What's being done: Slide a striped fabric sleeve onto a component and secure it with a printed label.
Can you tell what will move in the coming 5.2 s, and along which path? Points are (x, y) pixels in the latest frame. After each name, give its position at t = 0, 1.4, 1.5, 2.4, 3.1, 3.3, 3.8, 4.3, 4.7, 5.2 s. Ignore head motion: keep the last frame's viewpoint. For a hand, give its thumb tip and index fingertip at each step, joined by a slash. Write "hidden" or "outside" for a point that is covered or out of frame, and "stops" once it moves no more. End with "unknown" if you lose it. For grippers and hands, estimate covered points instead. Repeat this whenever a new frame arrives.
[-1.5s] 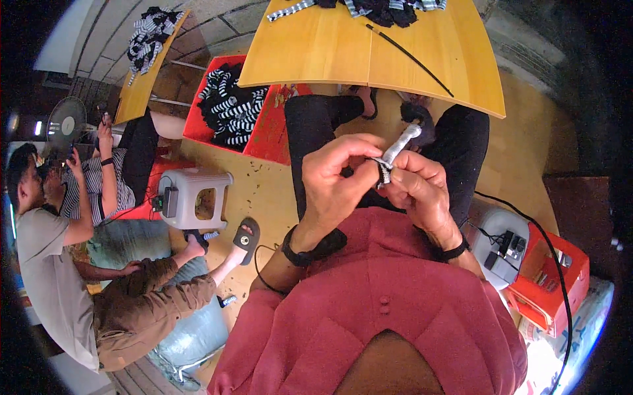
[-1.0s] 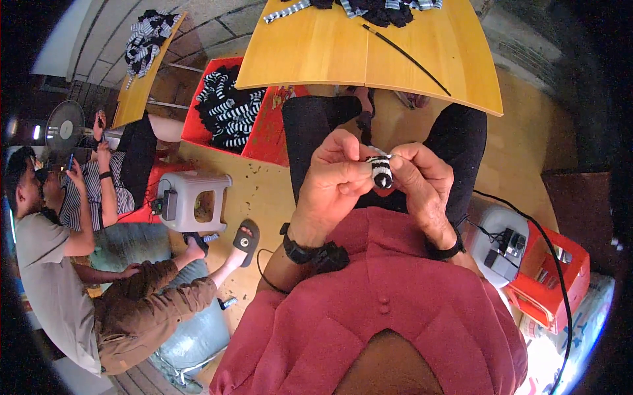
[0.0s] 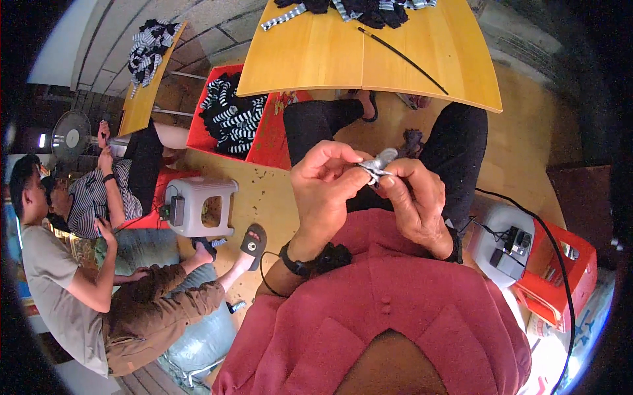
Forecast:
left hand: (363, 170)/(353, 157) (369, 175)/(350, 166) (368, 173)/(345, 161) (368, 166)/(363, 154) (372, 186)/(363, 161) (369, 180)/(361, 159) (363, 166)/(361, 158) (359, 174)/(351, 161) (362, 177)/(358, 162) (357, 166)/(353, 158)
right hand: (385, 180)/(386, 177) (401, 171)/(396, 175) (401, 169)/(396, 173) (399, 162)/(397, 156) (393, 167)/(387, 158) (392, 169)/(387, 168) (385, 173)/(385, 168) (389, 165)/(385, 159) (393, 170)/(386, 165) (384, 173)/(383, 170)

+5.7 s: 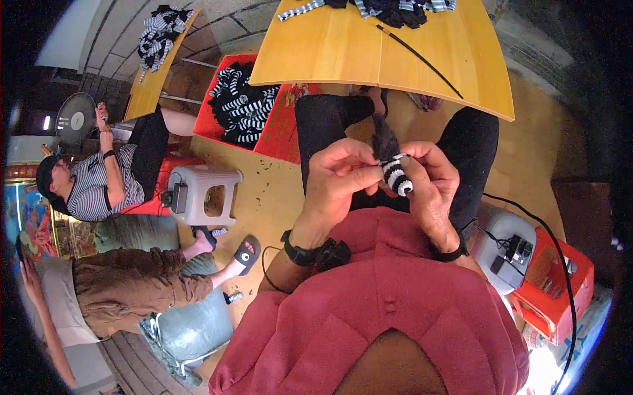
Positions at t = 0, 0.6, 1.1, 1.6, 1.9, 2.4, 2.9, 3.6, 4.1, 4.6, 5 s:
striped fabric sleeve with black end: (393, 168) (390, 162) (384, 168) (385, 163) (383, 174) (380, 176) (381, 173) (400, 155) (400, 156) (409, 152) (417, 163)
left hand: (376, 174)/(370, 162) (373, 168)/(374, 155) (368, 166)/(366, 152) (373, 166)/(378, 155) (375, 180)/(379, 163) (367, 184)/(361, 169) (369, 176)/(368, 159) (388, 162)/(385, 154) (380, 155)/(376, 151) (389, 163)/(381, 148) (393, 175)/(392, 163)
right hand: (405, 160)/(401, 155) (403, 158)/(401, 154) (398, 165)/(398, 160) (399, 162)/(400, 158) (398, 164)/(400, 160) (396, 171)/(399, 165) (402, 166)/(403, 159) (424, 147)/(419, 144) (416, 154)/(415, 152) (434, 147)/(429, 140) (434, 154)/(432, 149)

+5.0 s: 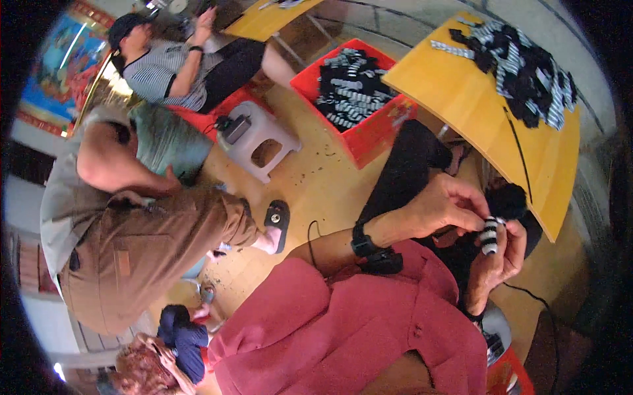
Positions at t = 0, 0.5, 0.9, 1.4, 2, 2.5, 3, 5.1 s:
striped fabric sleeve with black end: (493, 226) (479, 216) (478, 222) (477, 216) (474, 226) (484, 217) (475, 200) (502, 226)
left hand: (479, 225)/(480, 216) (472, 209)/(475, 196) (472, 217)/(473, 203) (468, 211)/(468, 199) (465, 219)/(469, 205) (472, 218)/(473, 205) (467, 191)/(466, 188) (491, 233)/(506, 212)
right hand: (503, 227)/(503, 222) (487, 219)/(491, 216) (491, 223)/(493, 218) (484, 219)/(488, 216) (485, 219)/(487, 216) (498, 214)/(498, 211) (484, 210)/(484, 210) (516, 218)/(514, 214)

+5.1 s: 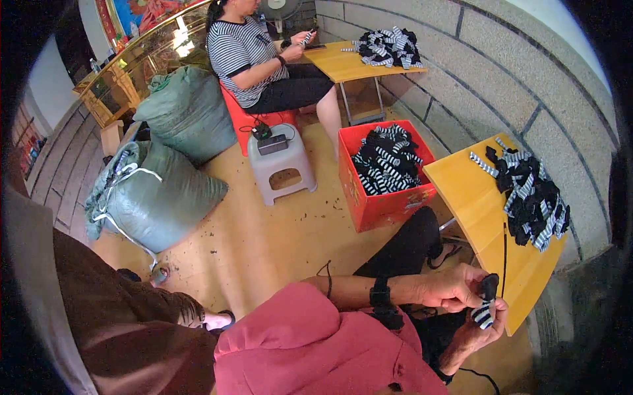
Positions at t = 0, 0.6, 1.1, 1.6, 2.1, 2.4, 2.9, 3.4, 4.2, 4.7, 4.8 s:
striped fabric sleeve with black end: (485, 306) (486, 295) (486, 298) (479, 295) (485, 296) (481, 301) (475, 298) (479, 296) (467, 304) (470, 298) (472, 303)
left hand: (479, 307)/(491, 296) (486, 292)/(489, 279) (483, 295)/(487, 285) (483, 281)/(485, 278) (480, 291)/(488, 283) (479, 295)/(487, 286) (463, 300)/(468, 295) (462, 300)/(473, 298) (465, 301)/(475, 296) (468, 295)/(481, 286) (465, 301)/(482, 285)
right hand: (495, 304)/(494, 302) (494, 301)/(493, 299) (493, 306)/(494, 301) (487, 297)/(488, 293) (491, 304)/(496, 304) (487, 305)/(494, 305) (483, 310)/(491, 307) (480, 305)/(484, 299) (466, 315)/(469, 316) (469, 308)/(469, 310) (477, 305)/(473, 308)

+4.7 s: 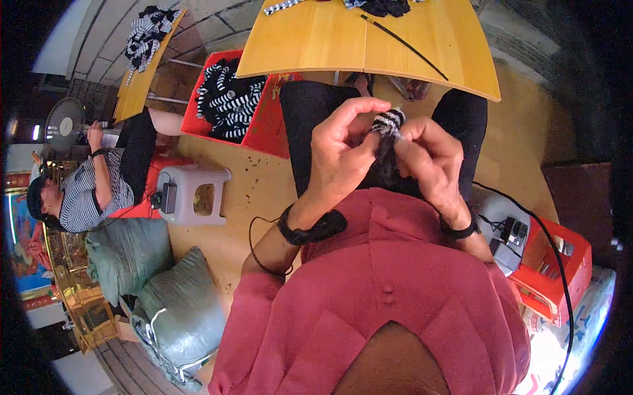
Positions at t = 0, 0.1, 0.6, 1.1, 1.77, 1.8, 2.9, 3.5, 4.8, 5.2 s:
striped fabric sleeve with black end: (387, 134) (395, 137) (382, 147) (389, 158) (390, 144) (391, 144) (403, 140) (389, 131) (368, 111) (371, 113)
left hand: (380, 133)/(382, 109) (381, 147)/(381, 107) (380, 144)/(377, 116) (391, 158)/(384, 142) (385, 138)/(380, 129) (386, 138)/(381, 129) (386, 148)/(388, 126) (394, 168)/(406, 159) (336, 95)/(343, 101) (358, 111)/(356, 91)
right hand: (400, 145)/(404, 145) (405, 133)/(406, 139) (394, 151)/(393, 153) (403, 170)/(411, 168) (403, 152)/(406, 153) (401, 152)/(405, 152) (404, 156)/(401, 126) (399, 140)/(400, 125) (376, 132)/(380, 116) (378, 136)/(381, 117)

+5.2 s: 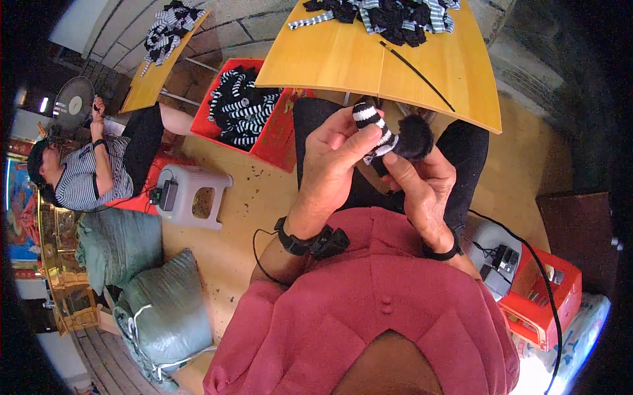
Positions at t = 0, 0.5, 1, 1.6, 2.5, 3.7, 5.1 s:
striped fabric sleeve with black end: (386, 136) (385, 139) (390, 138) (392, 150) (386, 147) (390, 154) (390, 148)
left hand: (375, 133)/(374, 115) (381, 139)/(378, 122) (382, 154)/(379, 136) (383, 168)/(388, 164) (371, 157)/(374, 141) (379, 157)/(376, 141) (386, 168)/(376, 154)
right hand: (389, 158)/(393, 140) (392, 153)/(402, 132) (393, 159)/(404, 141) (395, 160)/(406, 139) (397, 161)/(401, 145) (403, 160)/(402, 150) (401, 157)/(394, 136)

